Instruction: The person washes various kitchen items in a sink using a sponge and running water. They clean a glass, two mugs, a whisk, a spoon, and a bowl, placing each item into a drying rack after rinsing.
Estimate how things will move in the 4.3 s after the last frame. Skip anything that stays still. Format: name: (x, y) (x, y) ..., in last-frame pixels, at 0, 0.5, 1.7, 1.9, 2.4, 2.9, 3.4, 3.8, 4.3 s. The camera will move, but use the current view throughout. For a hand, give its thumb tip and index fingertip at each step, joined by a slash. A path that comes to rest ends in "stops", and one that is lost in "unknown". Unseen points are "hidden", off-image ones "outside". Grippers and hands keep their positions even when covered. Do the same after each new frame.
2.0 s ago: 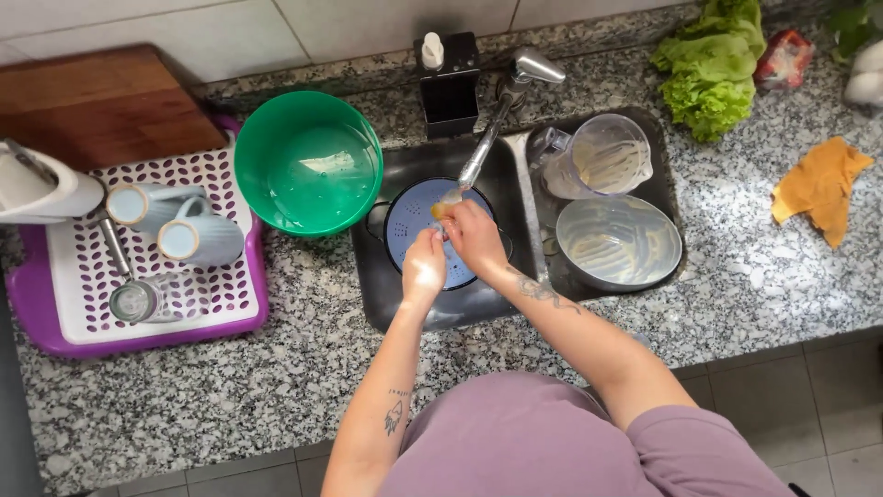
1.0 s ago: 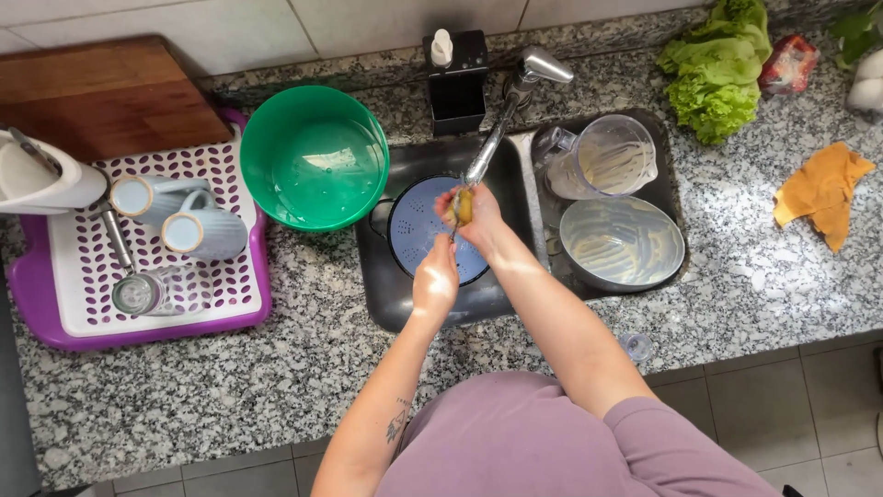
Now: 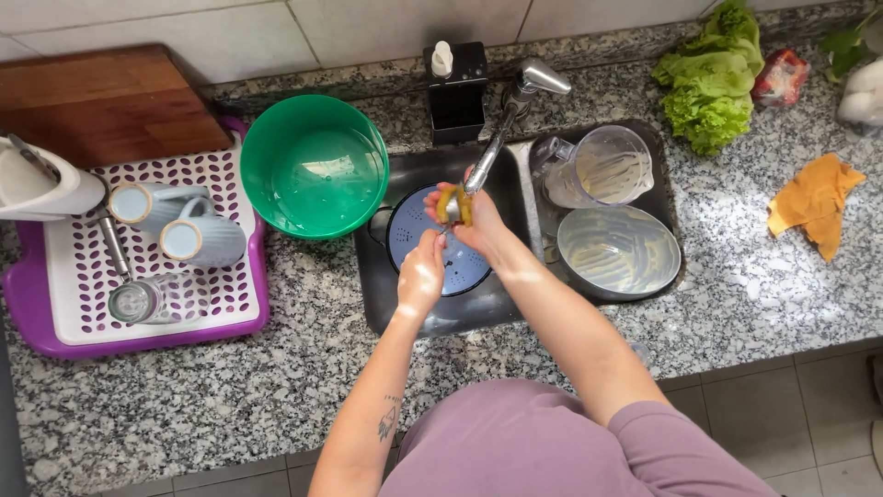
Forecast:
metal spoon with wooden handle: (450, 220) (451, 222) (464, 201) (434, 202) (23, 186) outside hidden hidden hidden
yellow sponge: (454, 206) hidden (481, 223) (462, 214) (471, 216) (480, 219) (525, 108) (453, 93) (497, 105)
left hand: (441, 238)/(444, 249) (439, 240)/(450, 258) (457, 186)/(458, 195) (424, 190)/(428, 194) outside outside (210, 43)/(229, 32) (423, 64)/(440, 46) (421, 115)/(448, 70)
right hand: (468, 171)/(443, 190) (482, 165)/(460, 185) (485, 189)/(476, 216) (446, 186)/(448, 194) (456, 168)/(457, 204) (465, 226)/(480, 204) (530, 106)/(540, 98) (464, 73)/(470, 78) (506, 92)/(515, 82)

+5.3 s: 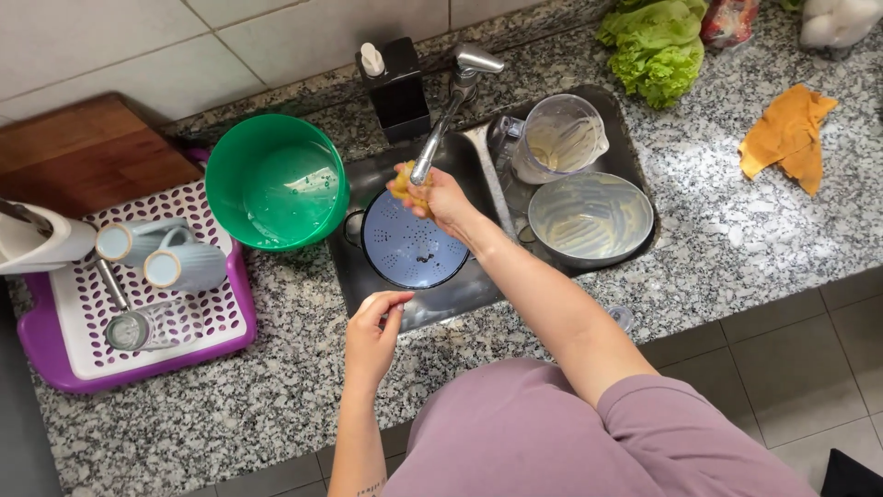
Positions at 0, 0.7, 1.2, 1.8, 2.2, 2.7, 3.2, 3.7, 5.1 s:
yellow sponge: (408, 189) (587, 175) (609, 184) (638, 195) (658, 202) (500, 189) (440, 196) (410, 200) (415, 198)
gray ceramic bowl: (590, 218) (590, 218) (589, 220) (582, 220) (575, 232) (436, 219) (444, 212) stops
left hand: (399, 305)/(411, 296) (401, 295)/(415, 287) (384, 314)/(396, 305) (404, 325)/(415, 315) (449, 302)/(450, 281) (391, 255)/(403, 234) (409, 256)/(389, 224) (402, 250)/(380, 214) (396, 255)/(385, 226)
right hand: (406, 184)/(400, 170) (593, 166)/(577, 165) (636, 206)/(667, 201) (642, 216)/(648, 200) (643, 225)/(645, 208) (491, 203)/(503, 184) (437, 209)/(441, 194) (403, 219)/(413, 202) (428, 211)/(416, 211)

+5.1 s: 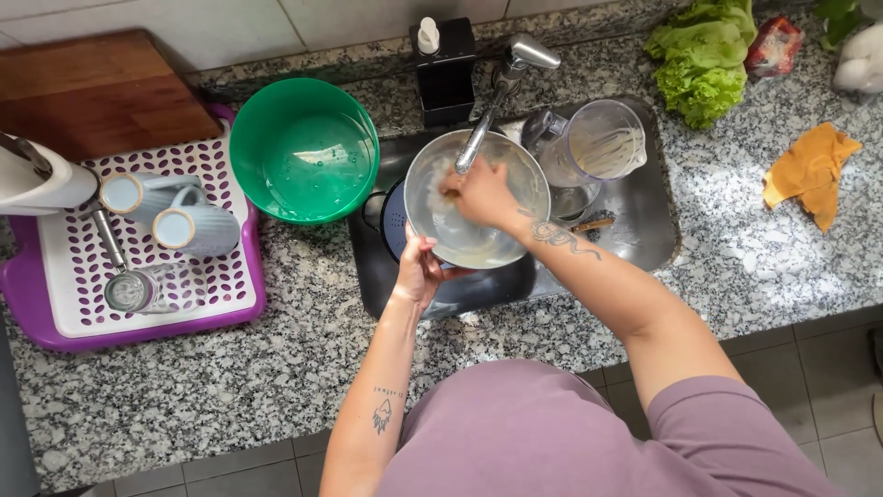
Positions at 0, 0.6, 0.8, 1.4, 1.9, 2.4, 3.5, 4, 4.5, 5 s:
yellow sponge: (450, 184) (462, 175) (458, 172) (448, 162) (471, 210) (450, 166) (452, 162) (449, 245) hidden hidden
gray ceramic bowl: (477, 199) (489, 204) (480, 210) (483, 220) (462, 211) (446, 213) (459, 199) stops
left hand: (433, 240)/(418, 209) (446, 240)/(451, 216) (439, 238)/(426, 214) (439, 242)/(425, 219) (423, 243)/(401, 212) (408, 234)/(386, 207) (425, 226)/(393, 190) (416, 227)/(382, 190) (419, 228)/(388, 195) (421, 227)/(391, 189)
right hand: (461, 199)/(448, 198) (463, 187)/(465, 173) (420, 201)/(423, 192) (464, 157)/(462, 156) (480, 215)/(477, 216) (463, 179)/(455, 175) (464, 178)/(459, 177) (456, 246)/(445, 238) (418, 237)/(410, 224) (470, 178)/(464, 177)

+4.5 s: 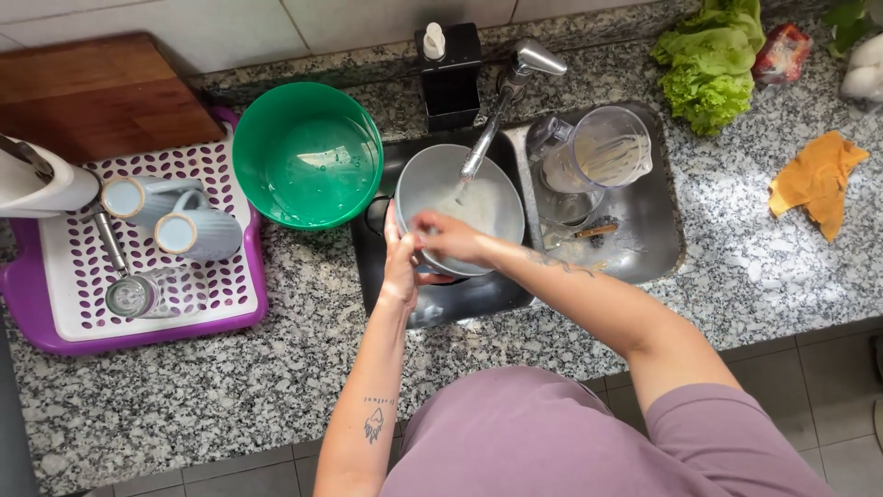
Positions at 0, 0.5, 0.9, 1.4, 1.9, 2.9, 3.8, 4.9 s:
yellow sponge: hidden hidden hidden hidden (487, 183) (448, 170) hidden hidden
gray ceramic bowl: (459, 210) (461, 205) (451, 199) (449, 192) (451, 194) (474, 210) (464, 203) (448, 199)
left hand: (422, 236)/(390, 202) (423, 236)/(393, 196) (420, 231)/(382, 193) (430, 224)/(376, 191) (440, 228)/(387, 183) (436, 236)/(408, 206) (414, 209)/(398, 196) (436, 218)/(392, 180)
right hand: (420, 243)/(412, 231) (472, 184)/(467, 183) (475, 202)/(477, 194) (418, 229)/(417, 246) (488, 200)/(485, 194) (460, 156)/(465, 150) (423, 238)/(422, 241) (462, 240)/(477, 243)

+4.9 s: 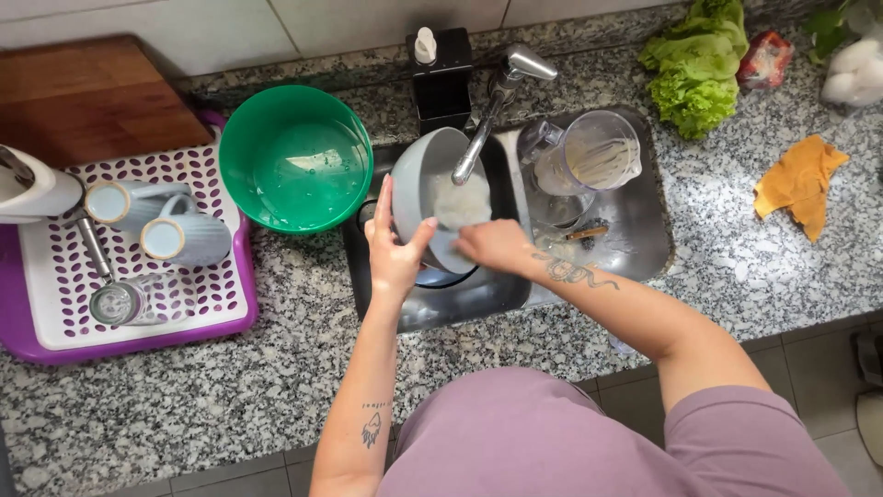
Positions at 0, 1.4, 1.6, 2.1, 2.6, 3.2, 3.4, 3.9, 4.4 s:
gray ceramic bowl: (440, 200) (472, 224) (459, 220) (435, 223) (424, 217) (435, 211) (432, 213) stops
left hand: (428, 220)/(384, 181) (444, 267)/(413, 232) (530, 294)/(523, 241) (433, 246)/(436, 216) (450, 238)/(459, 224) (445, 254)/(462, 241) (443, 242)/(466, 223) (445, 249)/(463, 242) (440, 241)/(459, 230)
right hand: (455, 242)/(470, 244) (530, 231)/(523, 178) (527, 225)/(508, 167) (497, 231)/(486, 188) (489, 223)/(478, 180) (497, 214)/(486, 169) stops

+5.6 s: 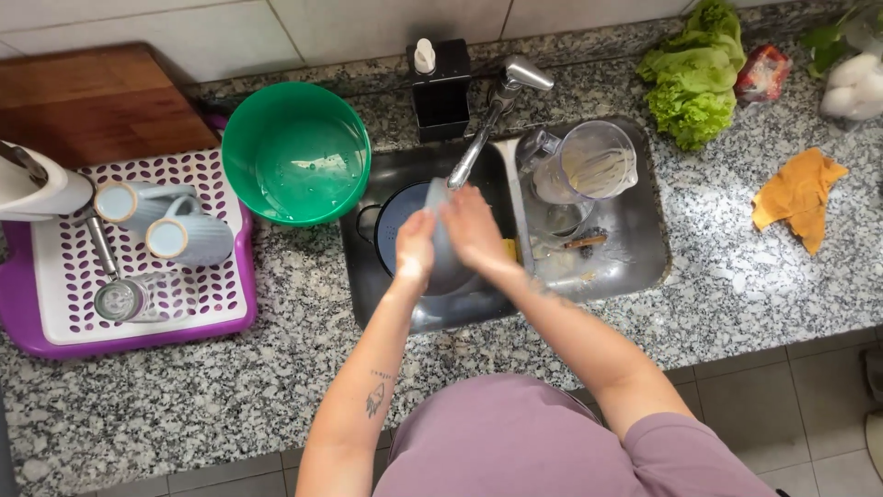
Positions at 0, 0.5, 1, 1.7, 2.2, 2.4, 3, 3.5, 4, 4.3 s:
yellow sponge: (508, 250) (508, 250) (483, 255) (476, 167) (462, 164) hidden hidden hidden hidden hidden
gray ceramic bowl: (446, 242) (434, 244) (423, 230) (451, 235) (450, 233) (435, 238) (440, 238) (415, 232) (432, 243) (438, 227)
left hand: (435, 213)/(435, 212) (409, 196)/(422, 202) (396, 201)/(408, 210) (419, 214)/(429, 224) (408, 214)/(421, 222) (403, 208)/(415, 213) (398, 209)/(414, 215) (341, 230)/(377, 251) (373, 219)/(384, 235) (391, 209)/(395, 235)
right hand: (444, 204)/(443, 188) (414, 194)/(407, 175) (483, 268)/(482, 236) (461, 169)/(469, 175) (447, 159)/(457, 161) (429, 194)/(425, 178) (403, 211)/(392, 193) (454, 198)/(445, 205) (453, 180)/(451, 190) (449, 156)/(446, 164)

